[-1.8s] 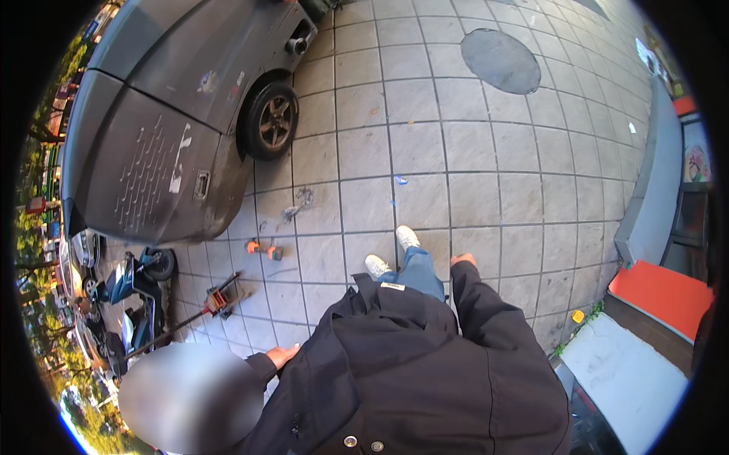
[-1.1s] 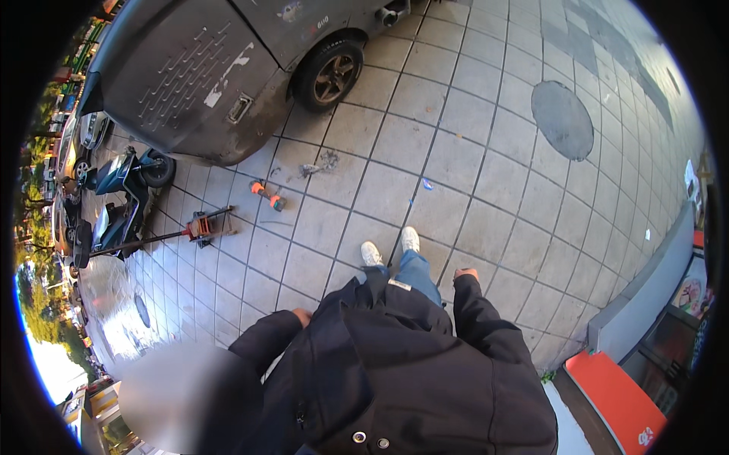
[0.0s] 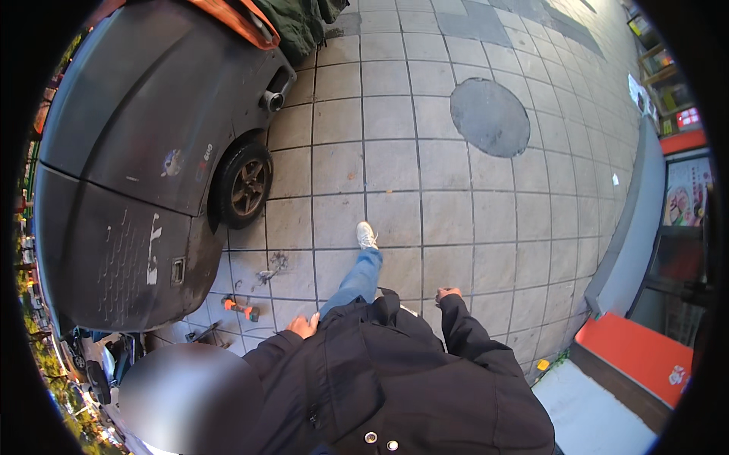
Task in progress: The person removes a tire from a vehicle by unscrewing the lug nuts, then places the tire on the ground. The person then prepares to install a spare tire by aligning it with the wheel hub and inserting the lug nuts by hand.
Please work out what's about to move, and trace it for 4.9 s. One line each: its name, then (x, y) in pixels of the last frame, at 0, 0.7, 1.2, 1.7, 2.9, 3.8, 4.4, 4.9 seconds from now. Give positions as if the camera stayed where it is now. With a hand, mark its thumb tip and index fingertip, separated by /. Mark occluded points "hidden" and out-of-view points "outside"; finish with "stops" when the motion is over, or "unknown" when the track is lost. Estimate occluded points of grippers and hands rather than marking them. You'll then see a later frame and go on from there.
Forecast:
green canvas door flap: (313, 17) (313, 17) (313, 17) outside outside stops
left hand: (317, 314)/(307, 319) (263, 176)/(263, 188) (335, 9)/(332, 12) outside outside outside outside outside
right hand: (437, 289)/(437, 290) (451, 176)/(451, 181) (434, 36)/(436, 41) outside (300, 23)/(297, 22) (302, 29)/(297, 29) (308, 27)/(303, 27) (309, 28)/(307, 28)

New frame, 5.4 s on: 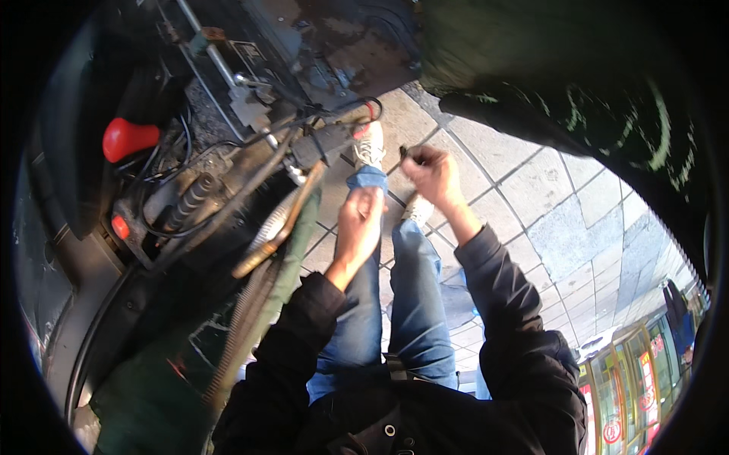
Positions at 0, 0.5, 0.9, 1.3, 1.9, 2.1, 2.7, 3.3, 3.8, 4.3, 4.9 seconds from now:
set of metal bearing rings: (407, 156) (410, 311) (350, 381) (281, 413) (233, 400) (217, 389) (190, 367) (200, 377) (200, 376) (198, 371) (200, 378)
left hand: (383, 194)/(384, 194) (405, 278)/(429, 287) (342, 358)/(357, 370) (264, 394)/(275, 398) (230, 388)/(230, 386) (216, 380)/(217, 378) (186, 358)/(190, 361) (198, 368)/(203, 369) stops
right hand: (405, 161)/(406, 159) (408, 321)/(410, 302) (352, 396)/(348, 386) (286, 426)/(275, 421) (228, 408)/(224, 404) (211, 393)/(207, 389) (191, 372)/(187, 368) (205, 386)/(206, 384) (215, 378)/(217, 374) (183, 380)/(184, 375) (201, 384)/(203, 377)

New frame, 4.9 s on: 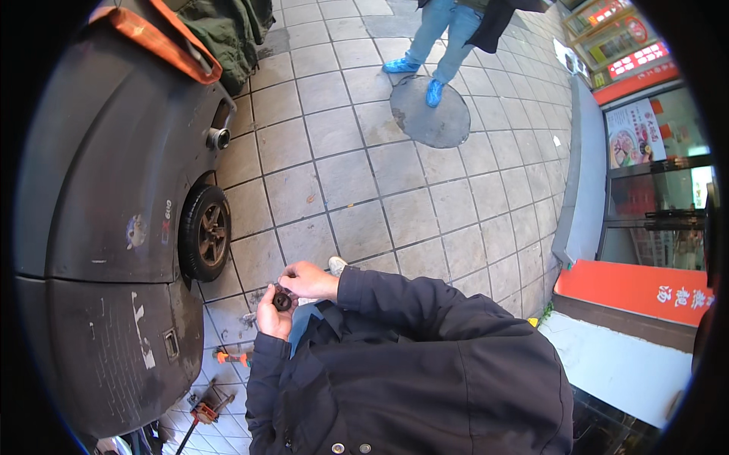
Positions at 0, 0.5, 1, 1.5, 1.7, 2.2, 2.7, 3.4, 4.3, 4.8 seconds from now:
set of metal bearing rings: (282, 299) (263, 292) (245, 281) (242, 265) (239, 256) (248, 261) (246, 243) (254, 232) (253, 250) (254, 247)
left hand: (268, 286)/(277, 284) (254, 273)/(263, 280) (241, 264)/(254, 267) (235, 259)/(250, 255) (228, 252)/(247, 245) (238, 257)/(254, 251) (244, 244)/(251, 239) (256, 232)/(257, 228) (251, 253)/(249, 256) (233, 237)/(226, 238)
right hand: (279, 282)/(283, 285) (271, 291)/(267, 285) (253, 292)/(249, 275) (251, 273)/(243, 259) (250, 263)/(242, 250) (255, 266)/(251, 258) (244, 241)/(249, 242) (252, 229)/(259, 230) (252, 248)/(258, 241) (258, 236)/(259, 231)

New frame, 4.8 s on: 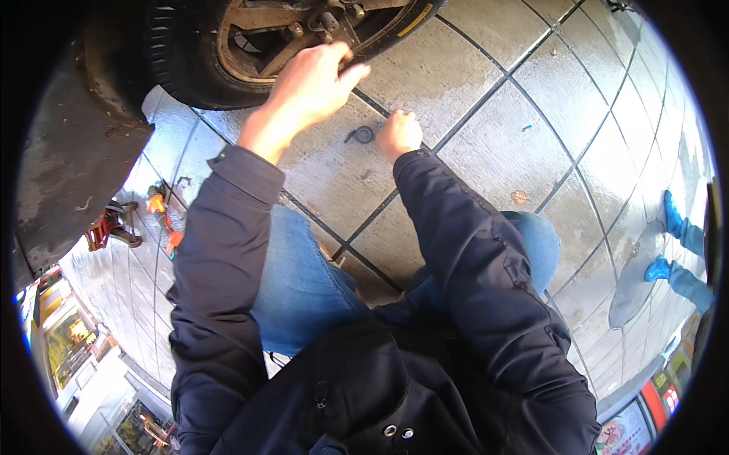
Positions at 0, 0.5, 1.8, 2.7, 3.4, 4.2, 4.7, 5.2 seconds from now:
small metal pin: hidden hidden hidden (319, 147) (358, 81) hidden hidden hidden
left hand: (363, 76)/(347, 60) (372, 108)/(358, 97) (300, 107)/(287, 100) (210, 225)/(194, 206) (191, 260)/(186, 232) (321, 116)/(307, 92) (408, 150)/(397, 126) (307, 81)/(283, 89)
right hand: (389, 123)/(397, 118) (386, 134)/(406, 132) (367, 139)/(374, 125) (314, 152)/(318, 149) (358, 81)/(355, 83) (324, 212)/(325, 205) (370, 174)/(371, 165) (361, 36)/(367, 35)

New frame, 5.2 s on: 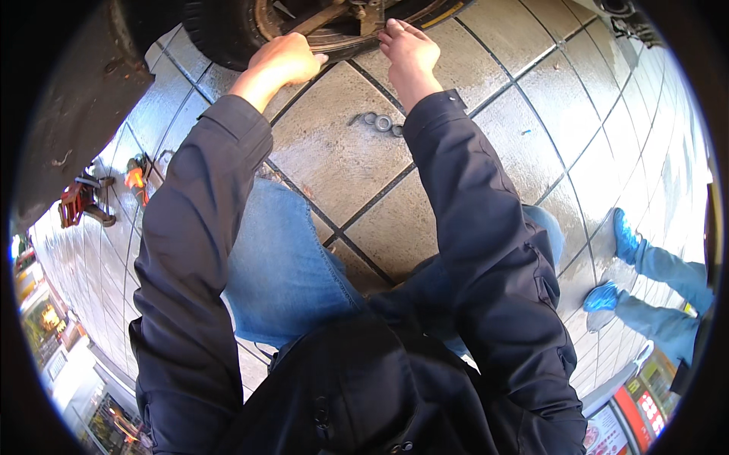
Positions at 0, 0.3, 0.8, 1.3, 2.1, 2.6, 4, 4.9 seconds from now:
wheel with black tire: (330, 18) (330, 18) (330, 18) (330, 18) outside outside outside outside
small metal pin: hidden hidden (370, 10) (362, 6) outside outside (423, 27) outside
left hand: (326, 55)/(297, 61) (313, 66)/(281, 82) (264, 63)/(242, 73) (248, 28)/(215, 5) (226, 15)/outside outside outside (158, 45)/(185, 27)
right hand: (387, 21)/(391, 21) (377, 20)/(382, 15) (380, 8)/(384, 4) (374, 9)/(380, 4) (347, 5)/outside (334, 3)/outside (434, 29)/(417, 31) outside

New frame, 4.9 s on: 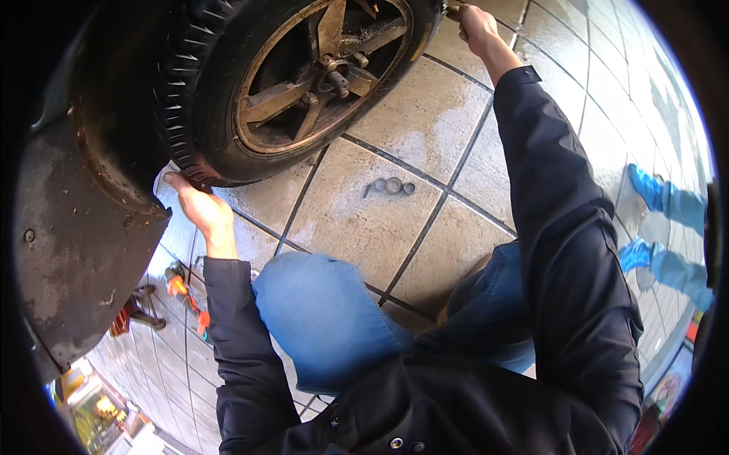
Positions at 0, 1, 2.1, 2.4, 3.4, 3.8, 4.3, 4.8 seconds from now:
wheel with black tire: (313, 77) (341, 107) (543, 176) (527, 185) (492, 203) (494, 204) stops
left hand: (167, 175)/(185, 149) (209, 209)/(208, 187) (490, 177)/(474, 102) (436, 159)/(426, 148) (515, 217)/(512, 223) (505, 210)/(509, 209) (512, 223)/(508, 220) (516, 229)/(505, 232)
right hand: (463, 11)/(456, 17) (467, 20)/(449, 23) (653, 219)/(635, 230) (626, 250)/(610, 248) (568, 280)/(557, 269) (566, 280)/(555, 269) (565, 278)/(554, 267) (566, 276)/(552, 263)

